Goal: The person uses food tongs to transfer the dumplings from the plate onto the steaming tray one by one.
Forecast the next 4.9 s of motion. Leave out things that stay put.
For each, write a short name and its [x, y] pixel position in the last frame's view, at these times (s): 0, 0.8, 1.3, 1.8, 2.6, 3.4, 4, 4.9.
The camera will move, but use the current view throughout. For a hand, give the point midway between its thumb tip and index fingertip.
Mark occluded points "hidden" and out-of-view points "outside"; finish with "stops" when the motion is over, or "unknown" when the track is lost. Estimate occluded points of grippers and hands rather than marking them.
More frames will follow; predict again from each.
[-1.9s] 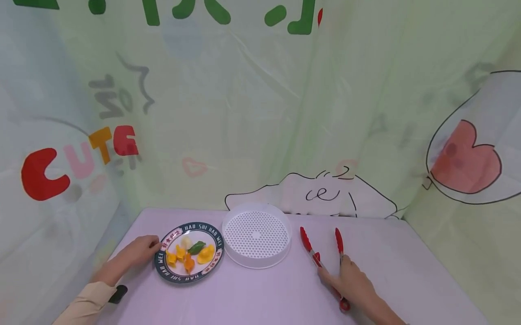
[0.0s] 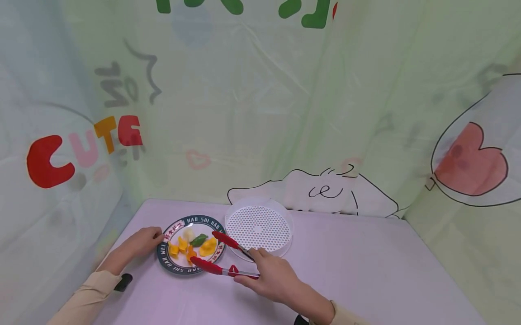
red-tipped metal tongs: [234, 262] [233, 256] [234, 254] [236, 254] [268, 233] [275, 238] [249, 248] [214, 264]
yellow dumpling: [208, 246] [208, 246] [209, 245] [210, 241] [242, 219] [249, 229] stops
right hand: [255, 266] [249, 261] [250, 261] [254, 260] [283, 243] [289, 248] [264, 253] [231, 271]

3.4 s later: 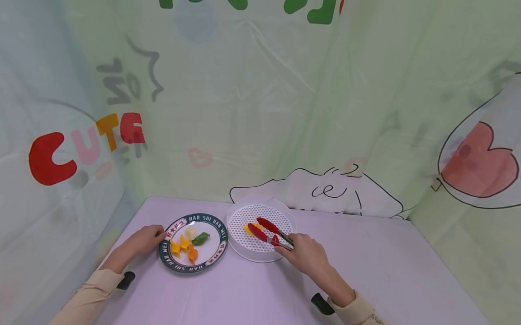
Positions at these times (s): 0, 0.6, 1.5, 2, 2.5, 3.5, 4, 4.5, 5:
red-tipped metal tongs: [278, 237] [251, 248] [216, 263] [214, 261] [216, 262] [238, 247] [269, 225] [282, 227] [284, 229]
orange dumpling: [193, 254] [193, 254] [193, 254] [193, 252] [194, 251] [212, 230] [247, 209] [265, 216] [266, 218]
right hand: [292, 248] [266, 253] [233, 270] [234, 272] [235, 271] [254, 253] [285, 232] [299, 238] [299, 239]

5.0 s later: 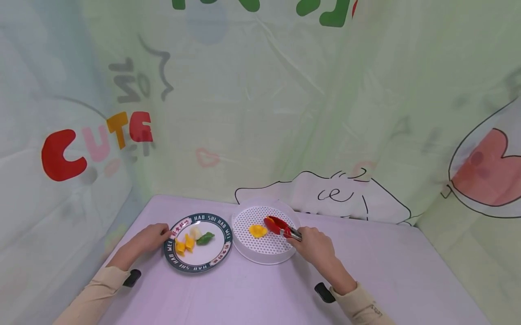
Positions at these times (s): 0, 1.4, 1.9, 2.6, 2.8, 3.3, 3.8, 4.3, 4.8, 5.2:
red-tipped metal tongs: [289, 231] [228, 255] [227, 254] [228, 253] [229, 254] [232, 254] [247, 242] [275, 225] stops
green dumpling: [205, 238] [205, 238] [205, 238] [200, 237] [199, 238] [200, 237] [213, 222] [245, 208] [249, 214] [250, 214]
right hand: [304, 242] [246, 263] [245, 263] [246, 264] [247, 263] [249, 262] [264, 249] [290, 231] [291, 235] [291, 237]

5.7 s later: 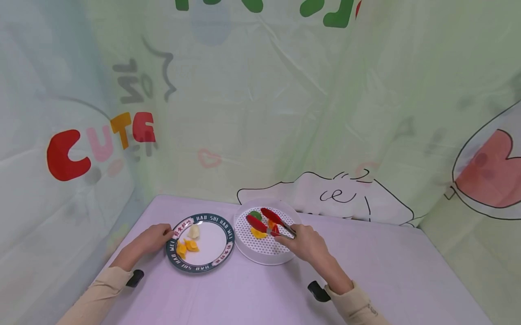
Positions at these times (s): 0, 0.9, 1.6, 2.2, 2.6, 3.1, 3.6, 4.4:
red-tipped metal tongs: [278, 227] [226, 257] [221, 257] [225, 256] [235, 252] [268, 238] [277, 243] [280, 236]
yellow dumpling: [192, 246] [192, 246] [191, 244] [193, 242] [202, 237] [235, 221] [248, 236] [249, 238]
right hand: [294, 235] [243, 266] [238, 264] [241, 264] [252, 259] [285, 245] [296, 250] [295, 242]

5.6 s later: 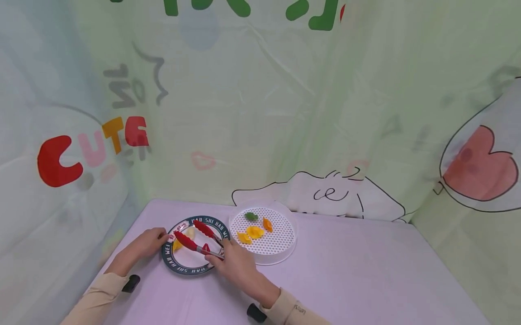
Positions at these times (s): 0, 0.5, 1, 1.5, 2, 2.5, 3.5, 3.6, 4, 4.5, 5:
red-tipped metal tongs: [210, 244] [212, 244] [210, 246] [210, 246] [210, 246] [209, 244] [232, 236] [244, 232] [288, 222] [294, 227] [292, 220]
white dumpling: [190, 233] [190, 233] [190, 233] [190, 233] [190, 233] [190, 233] [207, 218] [218, 215] [267, 209] [278, 218] [277, 219]
right hand: [226, 252] [228, 254] [228, 254] [229, 253] [228, 252] [226, 252] [249, 243] [260, 238] [303, 235] [311, 237] [309, 231]

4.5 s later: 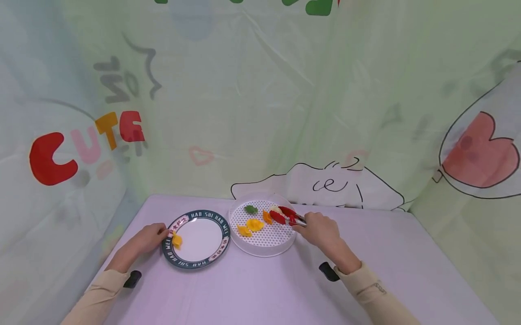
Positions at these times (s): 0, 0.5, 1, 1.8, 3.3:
red-tipped metal tongs: [294, 219] [291, 213] [259, 227] [215, 254] [205, 247]
right hand: [311, 229] [309, 223] [275, 232] [232, 257] [223, 253]

